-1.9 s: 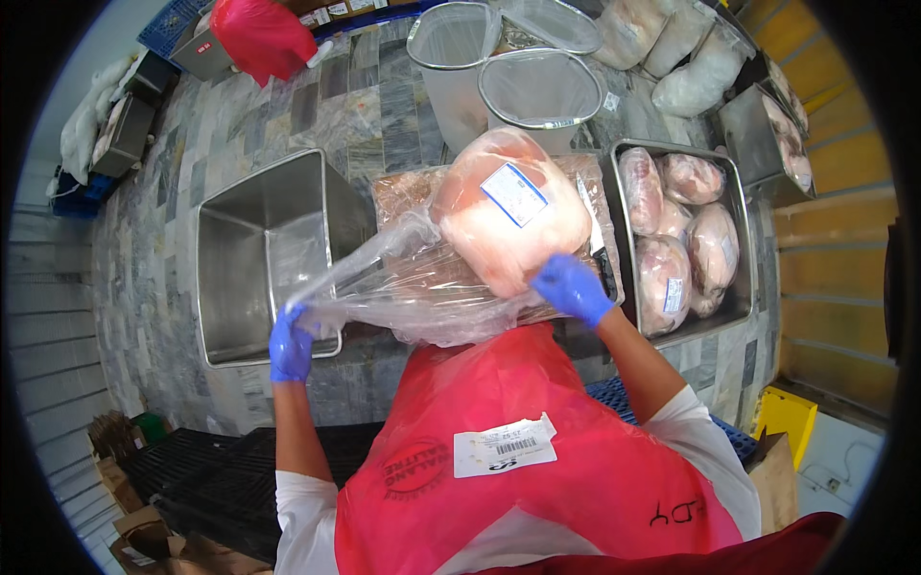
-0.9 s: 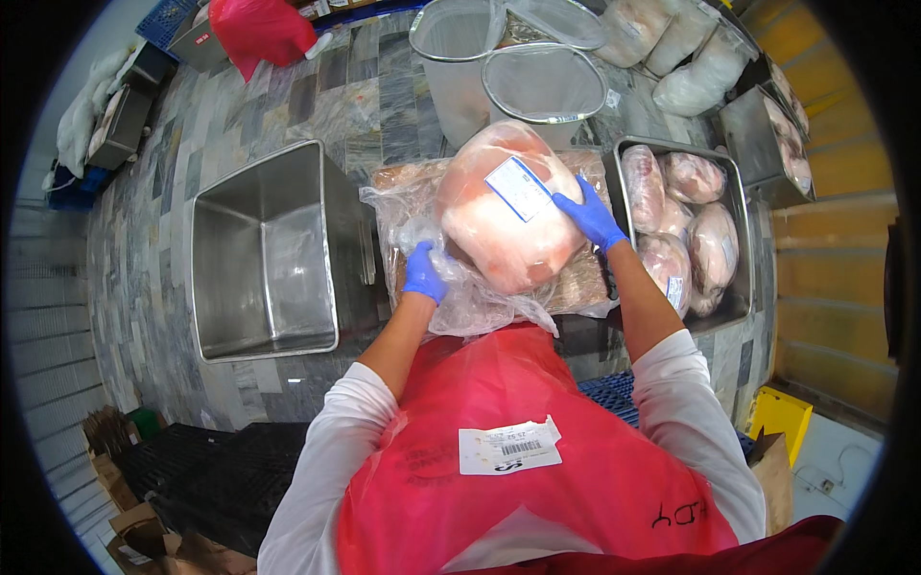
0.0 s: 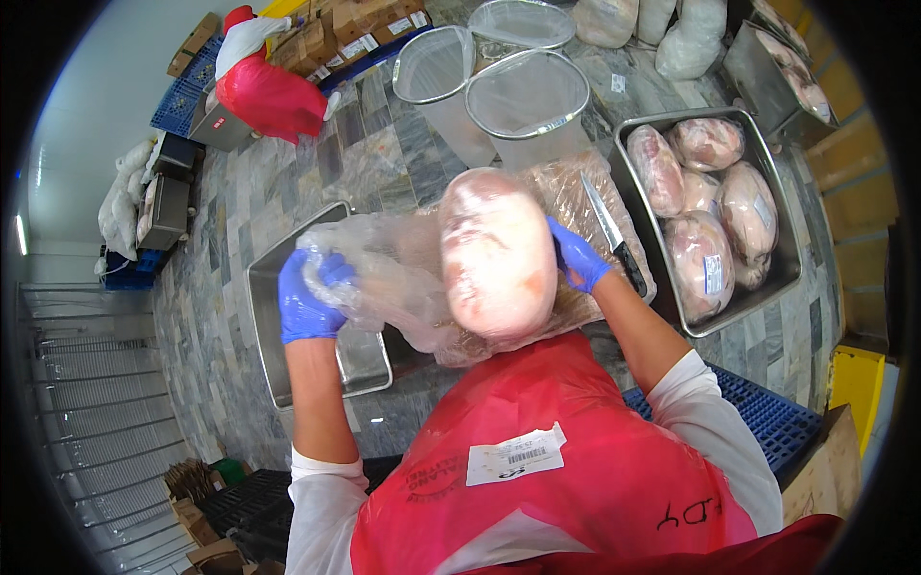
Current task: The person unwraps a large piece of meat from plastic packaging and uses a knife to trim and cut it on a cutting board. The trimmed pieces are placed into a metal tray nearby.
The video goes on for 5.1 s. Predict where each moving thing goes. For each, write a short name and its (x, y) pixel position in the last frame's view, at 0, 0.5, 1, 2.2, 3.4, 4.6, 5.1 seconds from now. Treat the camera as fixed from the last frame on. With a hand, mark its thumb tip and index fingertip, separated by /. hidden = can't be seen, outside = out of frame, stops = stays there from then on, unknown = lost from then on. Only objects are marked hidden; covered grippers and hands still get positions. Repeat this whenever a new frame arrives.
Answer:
large piece of raw meat: (497, 256) (515, 252) (510, 246) (513, 251) (517, 254) (532, 258) (489, 288)
clear plastic wrap: (381, 280) (335, 293) (423, 285) (425, 289) (499, 330) (488, 338) (447, 362)
left hand: (302, 247)/(315, 257) (204, 307)/(212, 296) (441, 259)/(418, 237) (353, 256)/(352, 258) (471, 305)/(485, 306) (474, 303)/(476, 303) (432, 338)/(439, 331)
right hand: (544, 214)/(525, 221) (535, 274)/(523, 232) (521, 294)/(514, 290) (631, 348)/(634, 346) (572, 263)/(595, 209) (619, 298)/(617, 295) (577, 323)/(579, 322)

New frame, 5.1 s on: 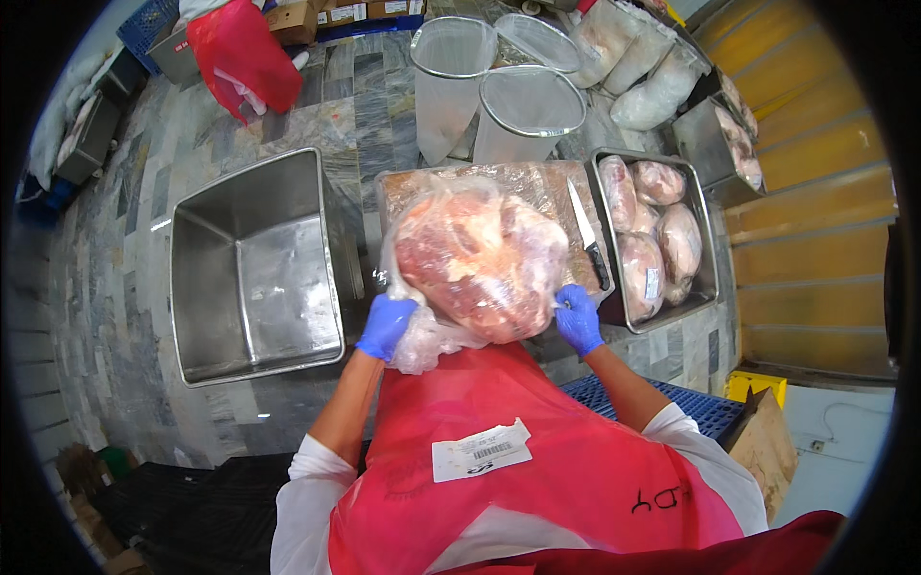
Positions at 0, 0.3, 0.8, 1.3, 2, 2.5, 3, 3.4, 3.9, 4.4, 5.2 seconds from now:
large piece of raw meat: (479, 259) (459, 263) (478, 219) (502, 208) (511, 225) (517, 217) (517, 217) (516, 223) (518, 222) (518, 222) (508, 224)
clear plastic wrap: (424, 331) (413, 301) (365, 304) (344, 310) (344, 306) (438, 268) (462, 277) (435, 313) (442, 288) (443, 276) (435, 277)
left hand: (415, 302)/(419, 297) (424, 240)/(430, 227) (331, 287)/(342, 288) (287, 342)/(285, 325) (261, 356)/(246, 329) (407, 248)/(427, 245) (454, 247)/(465, 245) (429, 300)/(435, 301) (440, 267)/(443, 273) (444, 252)/(457, 256) (450, 279)/(456, 278)
right hand: (558, 302)/(559, 302) (527, 282)/(527, 288) (558, 213)/(536, 209) (553, 206)/(558, 185) (533, 219)/(549, 194) (531, 208)/(533, 195) (475, 271)/(470, 266) (560, 263)/(582, 235) (444, 323)/(448, 263) (452, 254)/(434, 261) (565, 230)/(567, 228)

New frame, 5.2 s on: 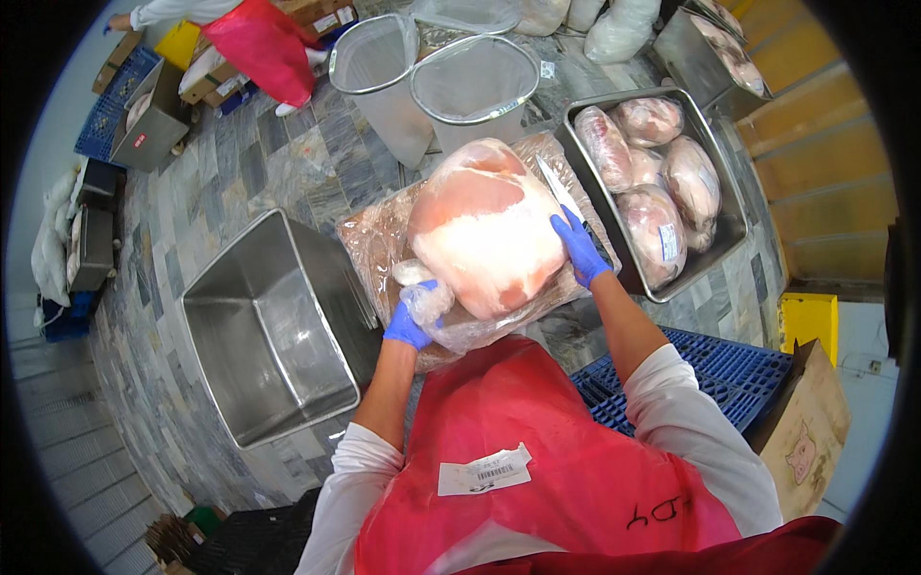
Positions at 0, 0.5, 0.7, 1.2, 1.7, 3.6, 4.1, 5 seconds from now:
large piece of raw meat: (486, 230) (453, 277) (435, 293) (551, 213) (508, 220) (483, 245) stops
clear plastic wrap: (429, 302) (387, 364) (360, 373) (338, 347) (306, 368) (420, 272) (365, 279) (377, 284)
left hand: (444, 300)/(451, 297) (407, 359)/(402, 353) (384, 372)/(382, 367) (281, 382)/(270, 365) (244, 403)/(229, 388) (424, 253)/(399, 229) (318, 232)/(308, 233) (352, 265)/(339, 261)
right hand: (551, 219)/(558, 210) (508, 271)/(512, 262) (495, 267)/(474, 280) (584, 181)/(566, 182) (486, 292)/(467, 274) (469, 192)/(454, 186) (463, 158)/(454, 142) (538, 183)/(539, 181)

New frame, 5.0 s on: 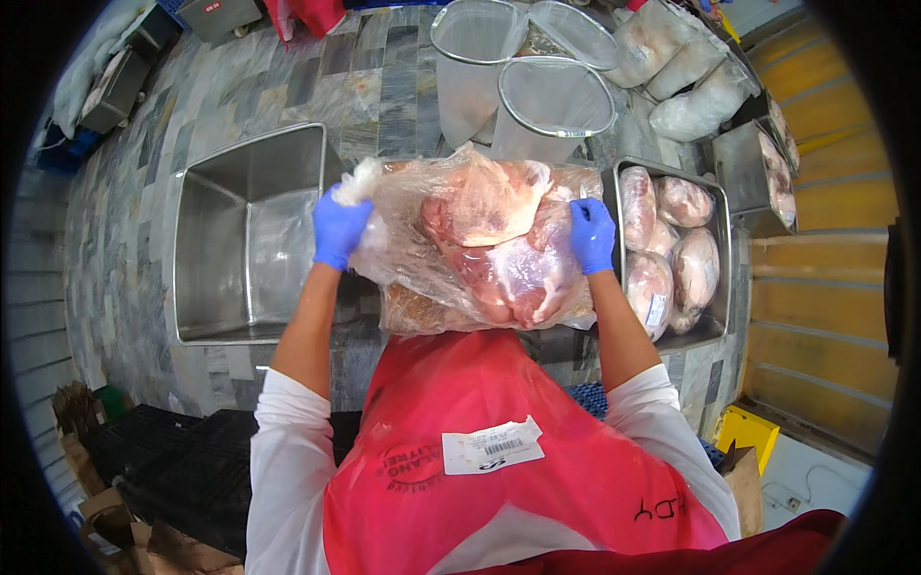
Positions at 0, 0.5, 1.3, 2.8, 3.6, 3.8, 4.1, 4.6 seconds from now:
large piece of raw meat: (501, 237) (501, 237) (507, 244) (498, 240) (495, 264) (509, 231) (504, 211) (506, 202)
clear plastic wrap: (391, 233) (394, 252) (421, 298) (427, 313) (403, 278) (423, 234) (408, 306) (427, 291)
left hand: (375, 205)/(363, 196) (356, 214)/(351, 202) (406, 272)/(402, 263) (427, 289)/(425, 284) (415, 244)/(404, 234) (415, 208)/(407, 202) (372, 294)/(366, 294) (435, 274)/(445, 273)
right hand: (573, 206)/(575, 204) (455, 252)/(472, 251) (566, 241)/(589, 221) (589, 243)/(592, 243) (591, 296)/(581, 303) (584, 282)/(574, 291) (545, 334)/(546, 337) (462, 309)/(469, 312)

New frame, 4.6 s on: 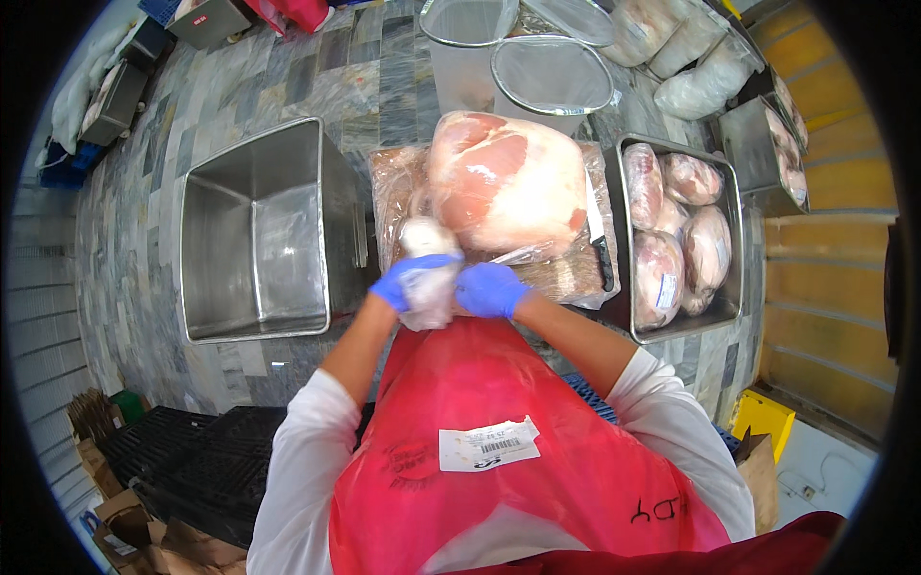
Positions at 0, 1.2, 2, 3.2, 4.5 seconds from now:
large piece of raw meat: (507, 184) (507, 184) (505, 184) (468, 232) (568, 202)
clear plastic wrap: (429, 276) (426, 306) (447, 293) (391, 306) (493, 236)
left hand: (437, 259)/(447, 258) (422, 295)/(419, 300) (450, 255)/(464, 260) (405, 264)/(418, 263) (520, 217)/(524, 218)
right hand: (465, 294)/(473, 296) (535, 235)/(534, 210) (548, 203)/(575, 173) (522, 256)/(544, 252) (530, 192)/(585, 134)

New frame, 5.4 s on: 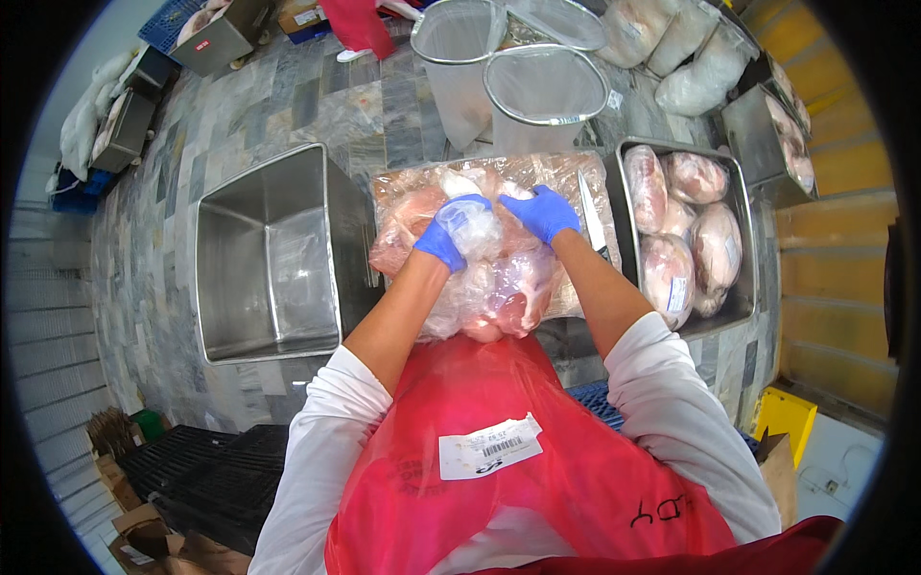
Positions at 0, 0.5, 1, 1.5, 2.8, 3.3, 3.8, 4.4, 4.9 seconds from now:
large piece of raw meat: (472, 256) (482, 266) (484, 263) (484, 263) (484, 263) (484, 263) (490, 254) (497, 240) (479, 243)
clear plastic wrap: (472, 241) (454, 263) (486, 237) (489, 235) (455, 240) (451, 233) (431, 232) (491, 288) (480, 268)
left hand: (490, 226)/(489, 230) (480, 232)/(473, 221) (497, 238)/(481, 219) (500, 238)/(481, 211) (490, 272)/(438, 218) (478, 243)/(450, 214) (450, 198)/(452, 192) (507, 302)/(507, 266) (475, 289)/(471, 234)
right hand: (502, 202)/(538, 188) (479, 214)/(475, 196) (506, 183)/(498, 180) (495, 213)/(488, 202) (470, 206)/(465, 205) (469, 211)/(465, 214) (517, 213)/(515, 188) (502, 283)/(501, 241) (474, 303)/(483, 244)

